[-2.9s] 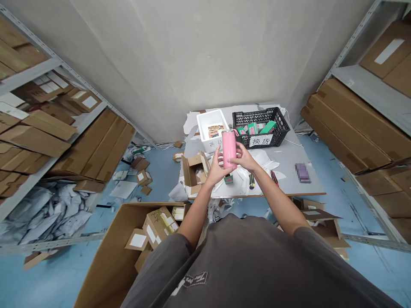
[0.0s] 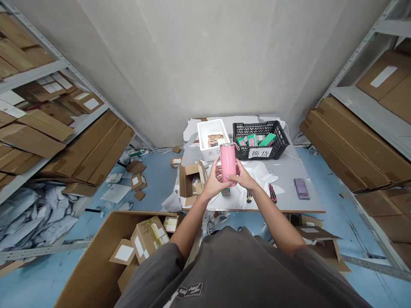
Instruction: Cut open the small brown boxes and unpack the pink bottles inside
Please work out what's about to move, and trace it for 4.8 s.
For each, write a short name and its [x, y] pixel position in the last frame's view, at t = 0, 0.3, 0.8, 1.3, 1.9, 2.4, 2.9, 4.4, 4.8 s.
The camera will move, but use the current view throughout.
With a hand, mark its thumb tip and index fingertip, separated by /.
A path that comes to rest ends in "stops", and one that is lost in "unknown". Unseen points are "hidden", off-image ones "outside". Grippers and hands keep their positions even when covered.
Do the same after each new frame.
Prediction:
pink bottle: [228, 162] [230, 162] [228, 166] [228, 168] [222, 177] [224, 176] [222, 176] [224, 184] [225, 184]
left hand: [236, 182]/[220, 156] [236, 184]/[222, 156] [233, 183]/[219, 157] [231, 186]/[221, 160] [223, 167]/[222, 166] [223, 172]/[223, 165] [219, 173]/[218, 165] [227, 185]/[225, 178] [227, 188]/[224, 178]
right hand: [224, 177]/[228, 157] [224, 177]/[230, 158] [225, 179]/[229, 158] [226, 180]/[231, 160] [227, 186]/[228, 169] [226, 187]/[231, 181] [227, 185]/[230, 181] [225, 193]/[226, 184] [225, 193]/[225, 183]

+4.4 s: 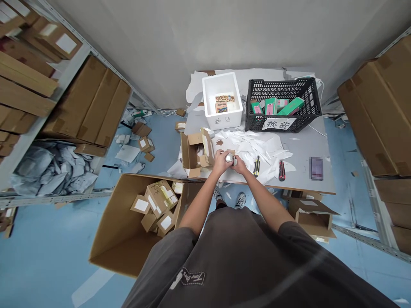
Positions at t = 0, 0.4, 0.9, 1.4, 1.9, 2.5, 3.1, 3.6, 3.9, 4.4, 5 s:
green and white product box: [231, 164] [231, 162] [229, 161] [228, 161] [229, 162] [231, 157] [233, 146] [268, 104] [267, 94] [273, 104] [273, 104]
left hand: [232, 161]/[230, 152] [231, 162]/[230, 151] [224, 157]/[223, 154] [225, 159]/[227, 155] [225, 165]/[229, 161] [230, 162]/[222, 150] [232, 157]/[226, 145] [259, 114]/[259, 99] [262, 85]/[262, 90] [242, 92]/[245, 97] [196, 175]/[197, 169]
right hand: [230, 167]/[231, 158] [230, 167]/[230, 157] [230, 167]/[230, 155] [230, 166]/[233, 151] [232, 164]/[230, 161] [231, 167]/[234, 155] [232, 154]/[237, 144] [264, 112]/[274, 101] [269, 97]/[274, 91] [270, 102]/[271, 100] [205, 172]/[204, 156]

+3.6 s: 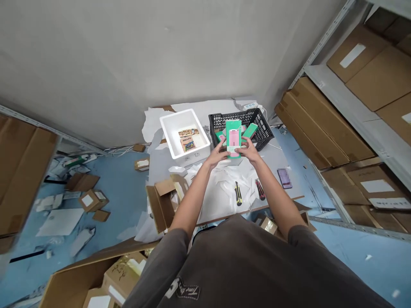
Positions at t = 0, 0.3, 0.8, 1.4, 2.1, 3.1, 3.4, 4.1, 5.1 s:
green and white product box: [234, 138] [229, 128] [236, 133] stops
open brown cardboard box: [167, 202] [167, 202] [167, 202] [171, 206] [225, 196] [403, 287] [356, 251] hidden hidden
taped brown box with handwriting: [125, 276] [125, 276] [125, 276] [125, 276] [125, 276] [125, 276] [125, 276] [125, 276] [128, 284]
left hand: [231, 153]/[226, 137] [225, 124]/[225, 126] [209, 133]/[211, 134] [180, 232]/[180, 223] [219, 230]/[223, 228] [379, 272]/[393, 265] [341, 233]/[348, 221] [170, 265]/[158, 254] [149, 286]/[131, 294]
right hand: [235, 150]/[239, 137] [233, 132]/[235, 125] [236, 137]/[235, 133] [191, 224]/[185, 205] [235, 226]/[237, 208] [388, 297]/outside [366, 253]/[386, 245] [198, 237]/[189, 219] [143, 274]/[120, 271]

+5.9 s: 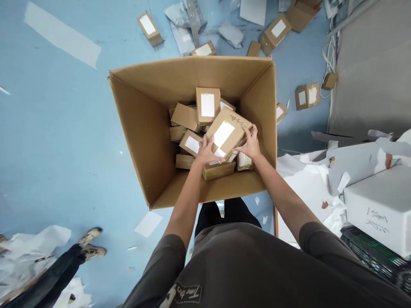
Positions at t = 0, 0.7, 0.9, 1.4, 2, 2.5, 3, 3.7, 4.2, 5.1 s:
taped brown box with handwriting: [228, 133] [278, 163] [327, 206] [317, 236] [320, 228] [323, 236] [320, 229] [326, 232] [335, 246] [329, 249]
left hand: [223, 162]/[212, 135] [235, 202]/[253, 151] [270, 227]/[322, 191] [295, 240]/[319, 224] [297, 222]/[313, 210] [333, 222]/[354, 213] [312, 233]/[331, 220] [297, 230]/[316, 224] [340, 246]/[349, 233] [348, 241]/[370, 228]
right hand: [230, 151]/[241, 124] [257, 185]/[309, 171] [293, 215]/[350, 223] [295, 235]/[314, 245] [299, 243]/[312, 238] [324, 250]/[325, 246] [315, 245]/[301, 243] [300, 244]/[311, 236] [350, 259]/[352, 248] [352, 258]/[363, 255]

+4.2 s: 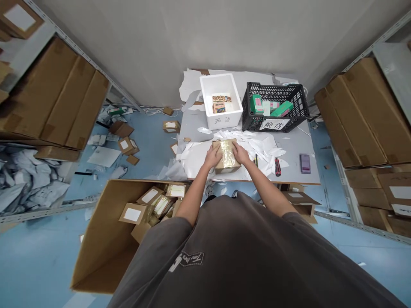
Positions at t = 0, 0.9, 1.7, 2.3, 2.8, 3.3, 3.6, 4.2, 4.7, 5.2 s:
yellow and black utility knife: [256, 161] [256, 161] [256, 161] [256, 161] [256, 161] [256, 161] [256, 162] [256, 164] [256, 150] [222, 146]
left hand: [222, 154]/[219, 144] [220, 149]/[211, 136] [223, 166]/[220, 153] [221, 150]/[217, 141] [220, 150]/[214, 141] unknown
right hand: [233, 148]/[233, 141] [234, 146]/[237, 136] [234, 167]/[234, 155] [236, 148]/[238, 139] [236, 151]/[238, 139] [231, 156]/[231, 145] [248, 159]/[249, 148] [255, 164]/[258, 163] [253, 151]/[254, 147] [220, 147]/[223, 145]

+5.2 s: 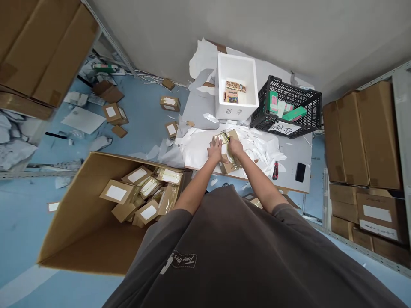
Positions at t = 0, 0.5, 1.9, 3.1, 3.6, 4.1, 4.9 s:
yellow and black utility knife: [228, 139] [233, 154] [270, 167] [268, 174] [264, 173] [263, 165] [260, 163]
left hand: [232, 161]/[223, 139] [230, 162]/[222, 138] [231, 165]/[235, 151] [229, 166]/[236, 153] [236, 158]/[238, 144] stops
right hand: [226, 141]/[229, 138] [229, 159]/[232, 151] [254, 163]/[251, 159] [243, 163]/[245, 168] [252, 167]/[249, 169] [249, 163]/[248, 159] [247, 161]/[247, 159]

